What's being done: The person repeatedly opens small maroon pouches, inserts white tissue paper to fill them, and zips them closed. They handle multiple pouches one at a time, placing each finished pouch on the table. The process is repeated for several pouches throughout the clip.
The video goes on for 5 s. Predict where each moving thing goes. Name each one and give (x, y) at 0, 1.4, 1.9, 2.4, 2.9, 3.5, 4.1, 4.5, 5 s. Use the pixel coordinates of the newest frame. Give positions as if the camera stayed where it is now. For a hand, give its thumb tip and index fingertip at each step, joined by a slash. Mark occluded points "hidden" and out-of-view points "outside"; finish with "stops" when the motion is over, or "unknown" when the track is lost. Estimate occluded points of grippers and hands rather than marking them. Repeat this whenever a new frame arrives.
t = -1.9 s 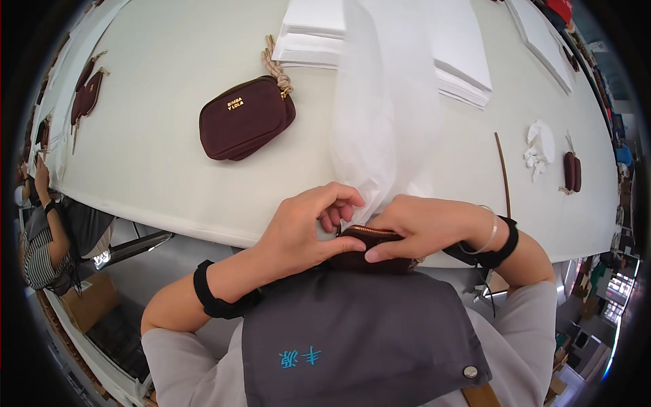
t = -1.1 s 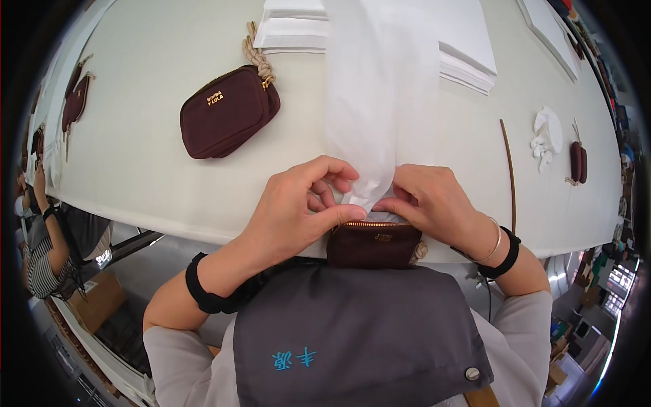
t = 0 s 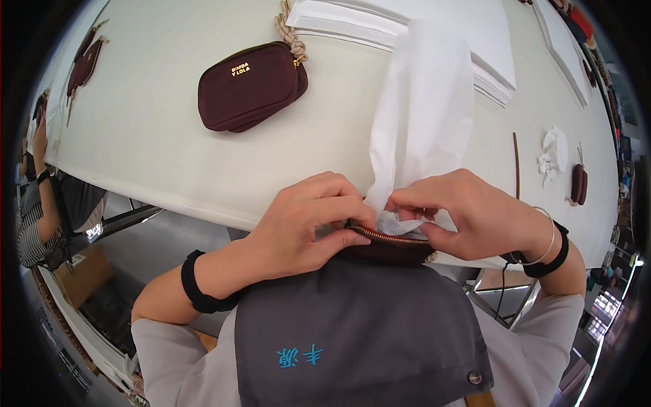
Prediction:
maroon zip pouch: (387, 249) (371, 237) (376, 239) (368, 243) (350, 248) (349, 249) (352, 243) (336, 240) (360, 232)
white tissue paper sheet: (425, 127) (413, 135) (403, 133) (414, 136) (420, 155) (394, 144) (332, 133) (319, 138) (335, 132)
left hand: (363, 242)/(370, 221) (362, 232)/(358, 216) (344, 238)/(348, 224) (345, 243)/(346, 228) (342, 243)/(337, 225) (332, 235)/(330, 222) (332, 232)/(324, 220) (325, 224)/(317, 209) (359, 247)/(369, 201)
right hand: (431, 224)/(389, 208) (381, 254)/(400, 250) (366, 206)/(393, 243) (369, 223)/(369, 237) (356, 247)/(344, 241) (346, 279)/(344, 251) (362, 269)/(366, 251) (346, 263)/(374, 243) (402, 220)/(401, 210)

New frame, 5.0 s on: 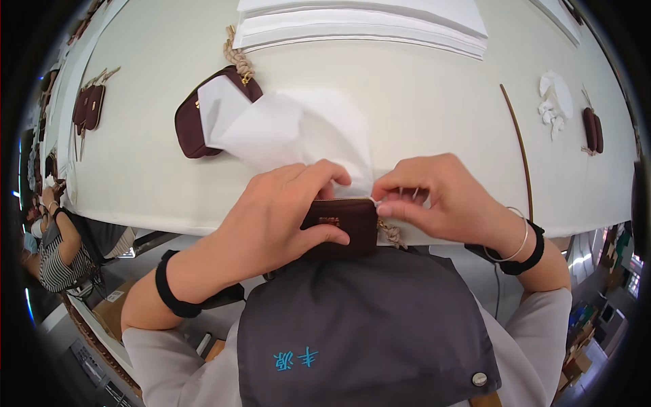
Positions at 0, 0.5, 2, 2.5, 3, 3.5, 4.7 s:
maroon zip pouch: (341, 225) (342, 241) (354, 241) (363, 253) (372, 228) (363, 241) (414, 142)
white tissue paper sheet: (295, 134) (284, 164) (283, 171) (305, 174) (327, 135) (345, 147) (557, 114)
left hand: (344, 240)/(343, 193) (348, 261)/(328, 259) (362, 248)/(359, 227) (361, 285)/(355, 271) (364, 247)/(360, 226) (328, 224)/(340, 209) (422, 205)/(442, 96)
right hand: (383, 206)/(381, 195) (376, 225)/(368, 210) (394, 235)/(387, 230) (395, 240)/(387, 229) (409, 222)/(396, 207) (394, 248)/(393, 242) (445, 168)/(384, 118)

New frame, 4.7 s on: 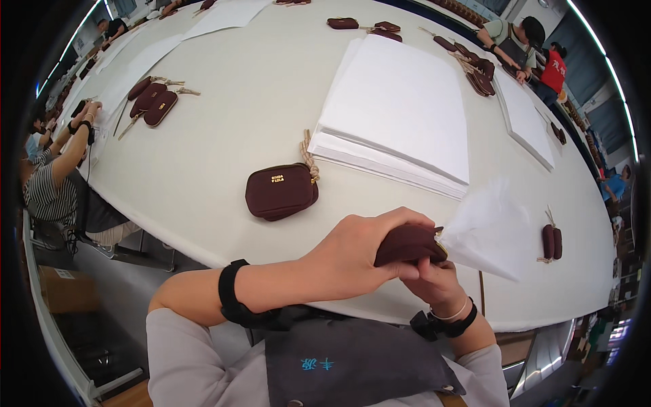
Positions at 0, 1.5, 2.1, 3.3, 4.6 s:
maroon zip pouch: (410, 246) (439, 240) (401, 246) (371, 299) (362, 315)
white tissue paper sheet: (486, 232) (465, 178) (442, 172) (368, 236) (366, 273)
left hand: (411, 276)/(429, 225) (416, 261)/(446, 197) (401, 287)/(410, 197) (349, 289)/(347, 248) (338, 308)/(323, 299)
right hand: (423, 261)/(394, 233) (456, 229)/(430, 207) (448, 230)/(405, 209) (384, 280)/(386, 274) (406, 326)/(393, 326)

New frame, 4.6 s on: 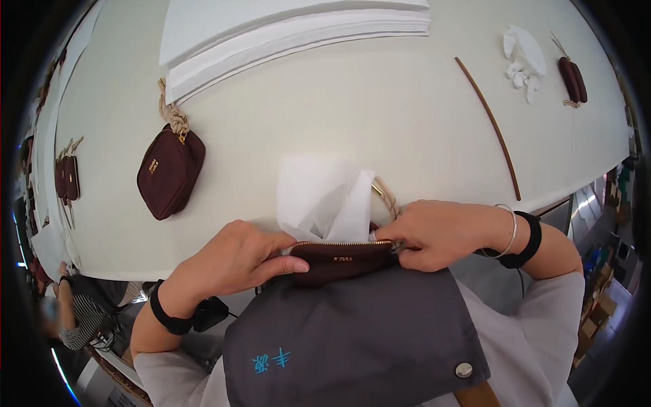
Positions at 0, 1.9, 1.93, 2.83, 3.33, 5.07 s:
maroon zip pouch: (343, 261) (348, 246) (347, 245) (338, 247) (344, 249) (267, 200)
white tissue paper sheet: (325, 200) (330, 220) (329, 218) (343, 225) (351, 228) hidden
left hand: (306, 271)/(289, 259) (312, 236)/(302, 220) (314, 238)/(304, 221) (312, 249)/(309, 235) (316, 243)/(306, 231) (253, 202)/(230, 152)
right hand: (409, 256)/(394, 256) (381, 226)/(339, 217) (375, 224)/(333, 214) (348, 263)/(336, 245) (392, 258)/(382, 248) (331, 2)/outside

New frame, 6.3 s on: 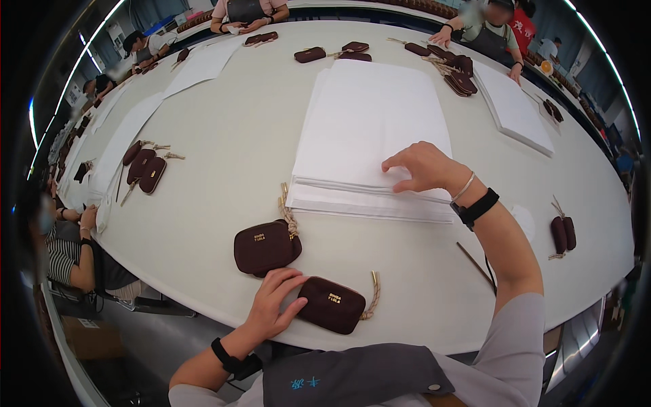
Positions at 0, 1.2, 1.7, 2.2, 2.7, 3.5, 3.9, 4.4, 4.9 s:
maroon zip pouch: (331, 304) (338, 309) (360, 347) (355, 358) (346, 361) (347, 358) (348, 360) (346, 352) (347, 358)
white tissue paper sheet: (374, 127) (354, 142) (359, 260) (383, 276) (378, 272) (349, 268) (390, 275) (367, 278) (379, 281)
left hand: (305, 301)/(304, 280) (334, 304)/(330, 289) (347, 341)/(355, 329) (340, 350)/(342, 339) (335, 368)/(342, 337) (333, 364)/(324, 353) (335, 355)/(327, 338) (326, 353)/(321, 341) (326, 353)/(323, 343)
right hand: (398, 190)/(391, 172) (396, 169)/(395, 172) (368, 303)/(371, 302) (359, 346)/(352, 348) (367, 367)/(359, 359) (367, 340)/(364, 336) (374, 368)/(381, 362) (379, 339)/(378, 334) (382, 348)/(372, 345)

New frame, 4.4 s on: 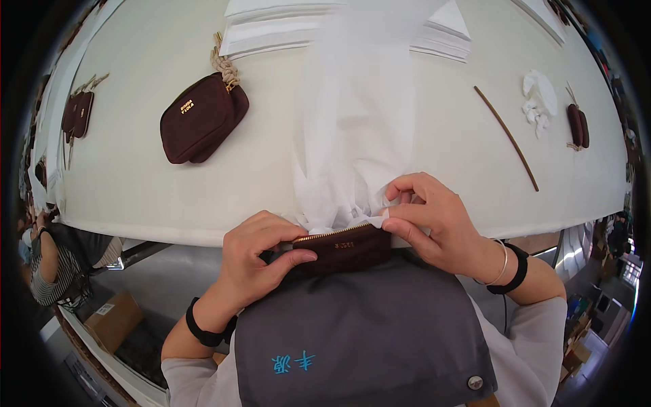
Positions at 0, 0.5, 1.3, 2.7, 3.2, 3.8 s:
maroon zip pouch: (342, 250) (344, 262) (349, 242) (353, 242) (355, 234) (368, 251)
white tissue paper sheet: (358, 122) (380, 122) (388, 102) (426, 120) (420, 106) (434, 159)
left hand: (314, 255)/(303, 239) (313, 255)/(307, 241) (320, 246)/(316, 192) (317, 226)/(298, 227) (324, 228)/(326, 187) (338, 238)/(327, 224)
right hand: (387, 225)/(384, 217) (393, 241)/(379, 237) (408, 210)/(400, 182) (395, 235)/(402, 231) (394, 224)/(388, 193) (397, 242)/(394, 224)

